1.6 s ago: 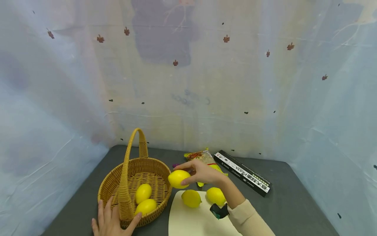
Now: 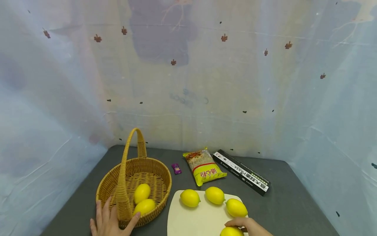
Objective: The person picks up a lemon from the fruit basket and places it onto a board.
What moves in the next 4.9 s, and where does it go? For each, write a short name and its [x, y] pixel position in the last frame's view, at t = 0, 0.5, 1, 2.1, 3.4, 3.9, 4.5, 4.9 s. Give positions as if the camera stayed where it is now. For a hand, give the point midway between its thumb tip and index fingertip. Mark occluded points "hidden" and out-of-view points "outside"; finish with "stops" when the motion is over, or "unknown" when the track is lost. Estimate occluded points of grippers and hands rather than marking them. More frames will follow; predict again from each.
right hand: [227, 233] [227, 233] [226, 230] [214, 215] [137, 178] [124, 174] [125, 186] [127, 194]

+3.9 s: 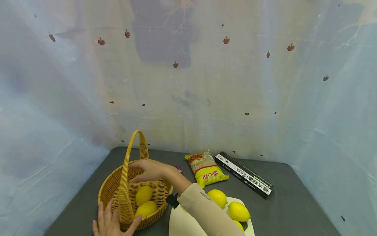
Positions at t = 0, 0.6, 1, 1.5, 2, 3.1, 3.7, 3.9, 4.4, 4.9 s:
yellow lemon: [144, 195] [144, 195] [144, 195] [144, 196] [144, 195] [144, 195] [141, 186] [147, 181] [163, 181] [184, 185]
right hand: [126, 175] [127, 187] [129, 196] [134, 198] [135, 198] [135, 198] [132, 186] [138, 182] [155, 181] [177, 183]

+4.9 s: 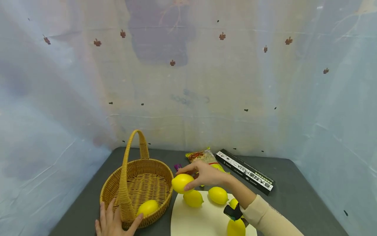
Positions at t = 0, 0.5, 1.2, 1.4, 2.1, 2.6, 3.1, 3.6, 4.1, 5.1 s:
yellow lemon: [183, 184] [204, 202] [213, 219] [213, 219] [211, 217] [203, 215] stops
right hand: [177, 182] [198, 202] [207, 224] [208, 225] [203, 225] [201, 220] [198, 214] [191, 204] [166, 187] [130, 201]

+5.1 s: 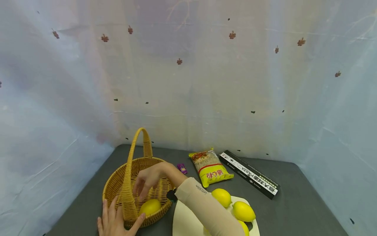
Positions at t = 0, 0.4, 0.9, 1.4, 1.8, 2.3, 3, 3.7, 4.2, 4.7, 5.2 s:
yellow lemon: [150, 208] [150, 208] [152, 208] [152, 208] [151, 205] [154, 201] [160, 198] [187, 210] [191, 222] [191, 220] [190, 218]
right hand: [133, 200] [139, 206] [140, 214] [141, 214] [141, 210] [146, 202] [154, 197] [181, 211] [185, 222] [185, 222] [182, 220]

